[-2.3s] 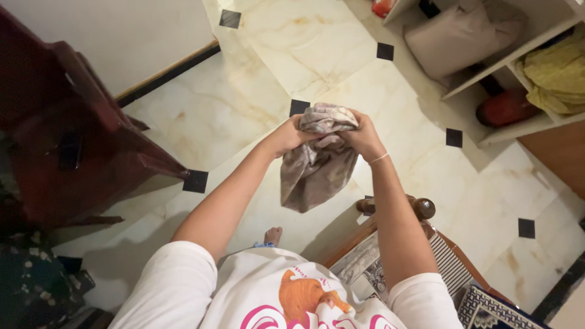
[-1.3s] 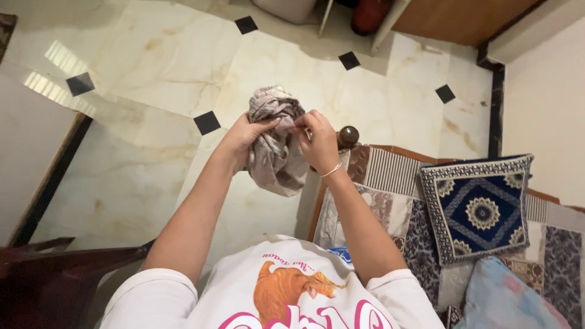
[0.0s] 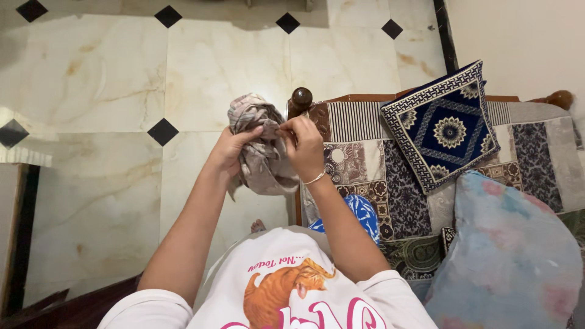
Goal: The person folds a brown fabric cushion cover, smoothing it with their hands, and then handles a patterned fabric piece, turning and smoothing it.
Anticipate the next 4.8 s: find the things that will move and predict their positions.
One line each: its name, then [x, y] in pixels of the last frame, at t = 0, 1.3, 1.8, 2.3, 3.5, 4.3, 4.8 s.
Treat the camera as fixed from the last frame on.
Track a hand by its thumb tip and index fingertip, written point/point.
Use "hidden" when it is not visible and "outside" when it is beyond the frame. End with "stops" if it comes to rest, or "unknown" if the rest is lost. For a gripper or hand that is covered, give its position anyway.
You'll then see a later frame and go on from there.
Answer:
brown patterned fabric cushion cover: [261, 146] [261, 135] [260, 129] [271, 125] [301, 114] [243, 113] [254, 113]
left hand: [261, 130]/[264, 125] [262, 119]/[265, 112] [262, 115]/[267, 107] [222, 95]/[227, 98] [258, 146]/[258, 132] [184, 77]/[211, 64] [200, 79]/[224, 79]
right hand: [281, 130]/[285, 129] [283, 121]/[286, 119] [282, 121]/[284, 111] [344, 80]/[335, 87] [376, 61]/[365, 56] [332, 99]/[334, 90] [305, 87]/[297, 85]

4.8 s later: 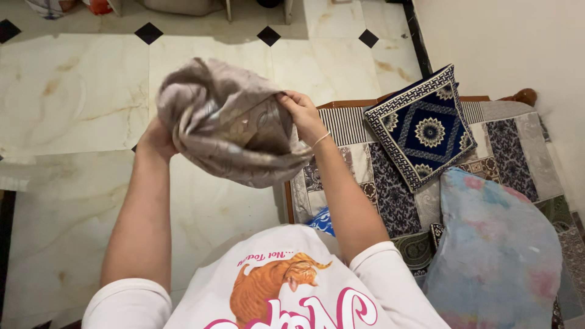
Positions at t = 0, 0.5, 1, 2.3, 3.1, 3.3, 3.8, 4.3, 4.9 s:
brown patterned fabric cushion cover: [233, 123] [250, 119] [226, 113] [219, 124] [246, 130] [248, 129] [250, 131] [240, 147] [241, 153]
left hand: [177, 93]/[201, 92] [197, 95]/[210, 100] [187, 94]/[201, 87] [185, 98]/[212, 95] [164, 122]/[177, 111] [170, 114]/[192, 110] [209, 113]/[213, 104] [233, 130]/[230, 114] [218, 122]/[230, 120]
right hand: [280, 96]/[273, 95] [296, 83]/[287, 89] [286, 91]/[281, 83] [250, 140]/[258, 108] [318, 77]/[306, 81] [307, 82]/[298, 82] [300, 89]/[294, 95] [260, 121]/[253, 110] [258, 135]/[249, 128]

